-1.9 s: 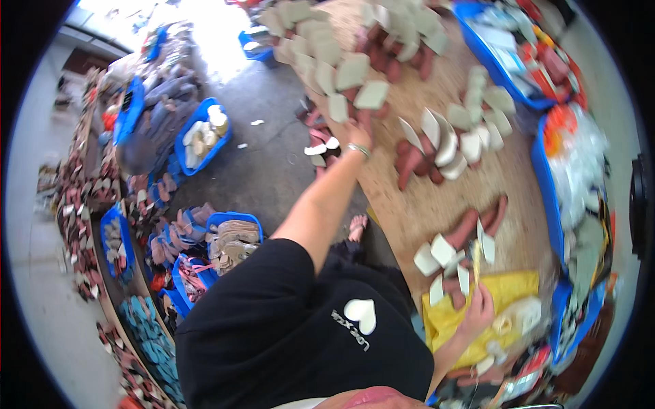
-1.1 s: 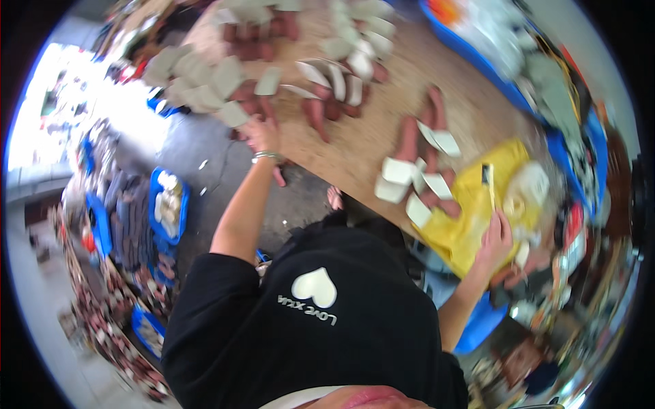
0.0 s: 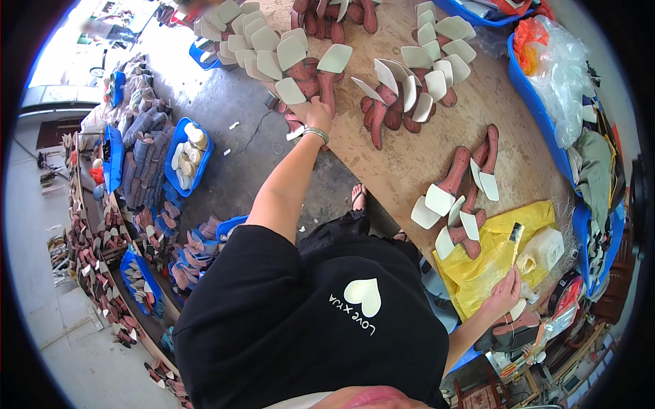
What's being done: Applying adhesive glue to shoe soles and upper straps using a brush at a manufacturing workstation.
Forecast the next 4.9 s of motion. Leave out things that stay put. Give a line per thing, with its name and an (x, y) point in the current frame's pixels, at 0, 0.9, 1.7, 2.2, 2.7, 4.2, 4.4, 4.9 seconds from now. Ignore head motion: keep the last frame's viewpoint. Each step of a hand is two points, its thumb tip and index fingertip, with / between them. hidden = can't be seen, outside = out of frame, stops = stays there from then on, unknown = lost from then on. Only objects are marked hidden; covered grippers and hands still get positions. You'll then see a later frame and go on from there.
yellow-handled glue brush: (516, 245) (514, 246) (516, 257) (502, 269) (502, 307) (527, 265) (526, 263) (516, 278)
pink insole with cream toe pad: (330, 75) (313, 76) (333, 88) stops
pink insole with cream toe pad: (489, 165) (489, 165) (489, 165) (487, 161) (478, 153) (503, 265) (502, 268) (508, 269)
left hand: (325, 105)/(319, 101) (320, 104)/(318, 104) (324, 110)/(323, 112) (474, 145)/(491, 146) (480, 140)/(490, 136) (497, 269)/(497, 259) (496, 274)/(495, 264) (504, 272)/(503, 267)
right hand: (512, 273)/(514, 266) (510, 273)/(511, 266) (509, 282)/(513, 276) (495, 292)/(496, 287) (490, 324)/(490, 320) (524, 272)/(523, 272) (523, 271)/(522, 270) (512, 298)/(514, 293)

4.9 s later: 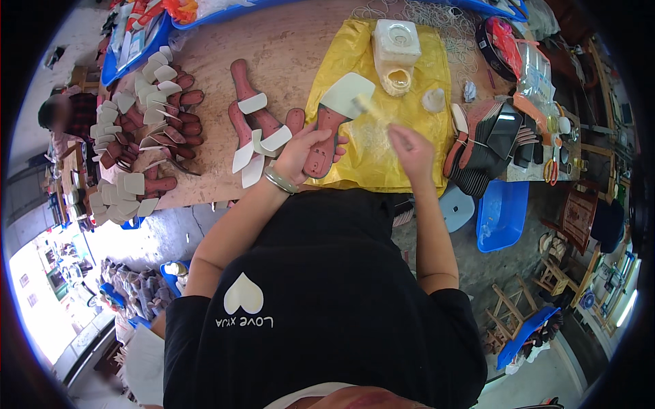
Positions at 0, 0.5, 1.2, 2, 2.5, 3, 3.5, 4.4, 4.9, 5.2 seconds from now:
yellow-handled glue brush: (375, 111) (393, 91) (407, 83) (391, 116) (375, 109) (386, 102) (366, 118) (382, 105) (351, 121) (326, 112)
pink insole with cream toe pad: (332, 123) (338, 133) (323, 118) (333, 123) (334, 136) (331, 131) (328, 130) (318, 138) (221, 146) (183, 176)
left hand: (327, 131)/(336, 125) (333, 141)/(342, 137) (317, 148)/(300, 117) (316, 155)/(311, 126) (312, 162)/(315, 134) (310, 161)/(310, 132) (312, 155)/(312, 128) (299, 162)/(298, 138) (231, 174)/(225, 165) (202, 183)/(197, 179)
right hand: (400, 128)/(401, 121) (405, 113)/(408, 108) (414, 89)/(417, 89) (409, 135)/(410, 130) (396, 125)/(396, 118) (408, 120)/(408, 115) (389, 142)/(389, 132) (387, 122)/(393, 114) (373, 137)/(375, 133) (347, 125)/(349, 119)

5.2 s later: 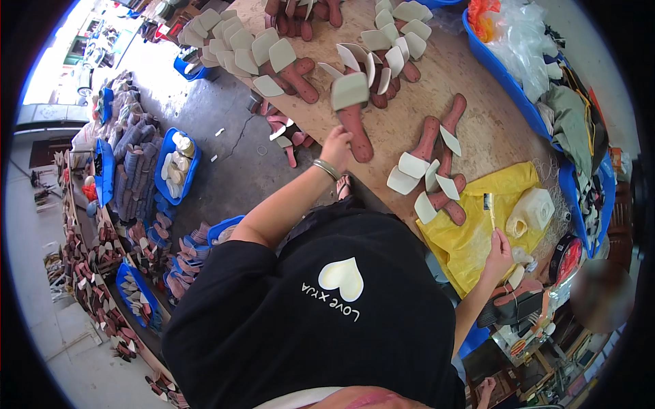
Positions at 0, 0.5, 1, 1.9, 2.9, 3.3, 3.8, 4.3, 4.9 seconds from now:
yellow-handled glue brush: (491, 212) (478, 220) (473, 222) (471, 245) (476, 274) (512, 251) (516, 231) (510, 251) (521, 252)
pink insole with cream toe pad: (351, 112) (306, 81) (295, 81) (299, 79) hidden hidden hidden hidden hidden
pink insole with cream toe pad: (450, 126) (450, 126) (450, 126) (450, 126) (465, 107) (475, 166) (477, 228) (485, 246) (484, 253)
left hand: (351, 134)/(350, 126) (310, 98)/(309, 95) (314, 91)/(310, 87) (318, 91)/(315, 88) (453, 92)/(455, 84) (471, 175)/(469, 177) (471, 243)/(474, 237) (479, 258)/(480, 254) (481, 265)/(478, 261)
right hand: (496, 234)/(496, 230) (480, 243)/(482, 241) (474, 246)/(475, 244) (468, 266)/(469, 264) (470, 292)/(470, 290) (508, 263)/(508, 261) (513, 240)/(513, 240) (498, 267)/(501, 265) (515, 265)/(516, 263)

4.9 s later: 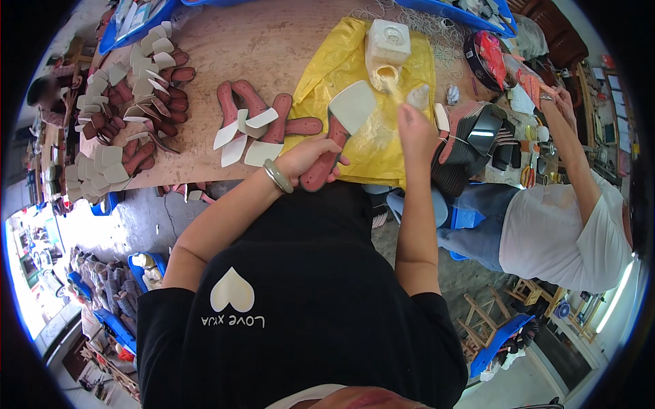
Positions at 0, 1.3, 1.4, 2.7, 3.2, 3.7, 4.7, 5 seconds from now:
yellow-handled glue brush: (394, 91) (356, 99) (355, 97) (329, 94) (266, 93) (299, 100) (383, 126) (381, 135)
pink insole with cream toe pad: (339, 133) (291, 105) (291, 109) (252, 90) (130, 159) (126, 180) (132, 156) (132, 156)
left hand: (339, 148)/(344, 146) (274, 128)/(267, 97) (274, 128)/(270, 97) (268, 115)/(247, 97) (152, 159)/(148, 159) (148, 180)/(143, 181) (255, 101)/(267, 89) (246, 105)/(260, 99)
right hand: (401, 109)/(403, 106) (379, 119)/(380, 113) (378, 115)/(379, 109) (350, 113)/(350, 106) (288, 112)/(288, 104) (317, 119)/(319, 112) (395, 150)/(396, 145) (396, 159)/(397, 154)

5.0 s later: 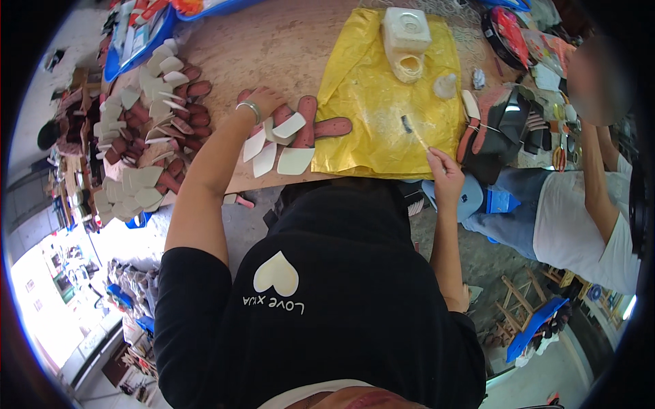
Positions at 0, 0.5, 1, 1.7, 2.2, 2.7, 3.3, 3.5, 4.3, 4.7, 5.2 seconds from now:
yellow-handled glue brush: (414, 132) (422, 73) (420, 78) (412, 90) (416, 72) (410, 95) (422, 103) (397, 95) (567, 195) (554, 123) (416, 68)
pink insole with cream toe pad: (281, 115) (268, 82) (351, 113) (368, 126) (328, 99) (344, 98) (365, 114) (366, 119) (337, 98) (340, 97) (337, 107)
left hand: (271, 110)/(285, 101) (274, 95)/(270, 97) (349, 129)/(359, 122) (366, 140)/(375, 132) (335, 125)/(327, 114) (330, 129)/(322, 101) (340, 137)/(342, 108) (333, 136)/(344, 108) (317, 138)/(313, 106) (325, 133)/(316, 101) (320, 142)/(312, 113)
right hand: (431, 156)/(432, 150) (429, 84)/(432, 83) (428, 94)/(429, 93) (418, 117)/(420, 113) (425, 83)/(426, 85) (425, 113)/(426, 109) (442, 124)/(444, 117) (426, 114)/(425, 105) (568, 195)/(565, 193) (548, 143)/(545, 137) (423, 74)/(425, 75)

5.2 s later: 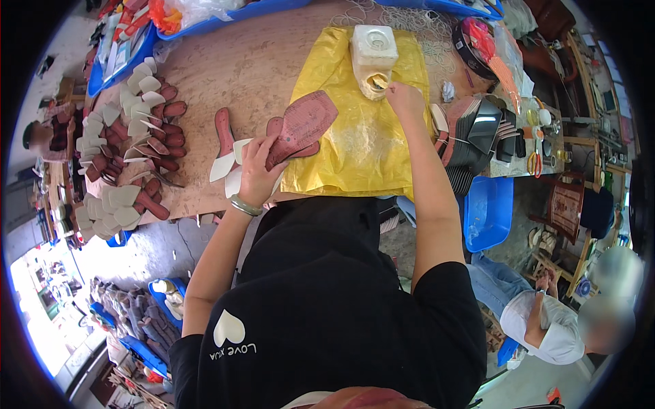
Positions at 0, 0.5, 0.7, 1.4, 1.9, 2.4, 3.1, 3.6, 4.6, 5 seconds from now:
yellow-handled glue brush: (382, 84) (382, 104) (382, 129) (395, 123) (346, 143) (382, 126) (363, 102) (285, 110) (315, 128) (376, 132)
pink insole with cream toe pad: (300, 128) (312, 129) (322, 134) (330, 120) (319, 113) (326, 122) (186, 158) (151, 208) (140, 213) (140, 213)
left hand: (284, 163)/(276, 135) (295, 162)/(290, 131) (298, 161)/(297, 131) (315, 153)/(311, 122) (314, 146)/(305, 116) (311, 153)/(303, 122) (207, 168)/(205, 157) (169, 201)/(165, 204) (211, 168)/(204, 152) (220, 140)/(231, 126)
right hand: (389, 89)/(391, 90) (403, 127)/(405, 122) (408, 145)/(409, 138) (403, 155)/(406, 147) (368, 168)/(370, 162) (393, 160)/(397, 152) (381, 131)/(383, 121) (308, 130)/(311, 121) (331, 154)/(334, 144) (385, 153)/(390, 149)

